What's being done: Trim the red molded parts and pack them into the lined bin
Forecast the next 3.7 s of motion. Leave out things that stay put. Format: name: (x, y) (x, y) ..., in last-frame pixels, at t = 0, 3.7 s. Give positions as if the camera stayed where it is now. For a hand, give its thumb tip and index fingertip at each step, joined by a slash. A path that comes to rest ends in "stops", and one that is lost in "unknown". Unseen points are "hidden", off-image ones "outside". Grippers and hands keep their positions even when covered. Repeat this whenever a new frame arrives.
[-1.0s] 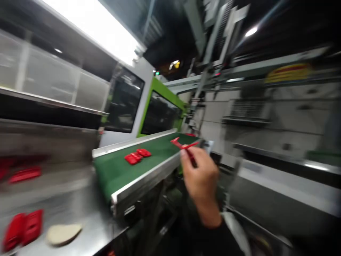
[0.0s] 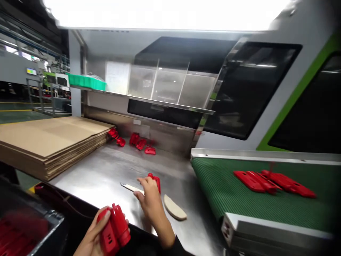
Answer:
red molded housing: (113, 229) (108, 223)
cream-handled trimming knife: (132, 188) (137, 216)
left hand: (117, 212)/(109, 206) (112, 197)/(113, 193)
right hand: (139, 197)/(138, 186) (130, 212)/(126, 212)

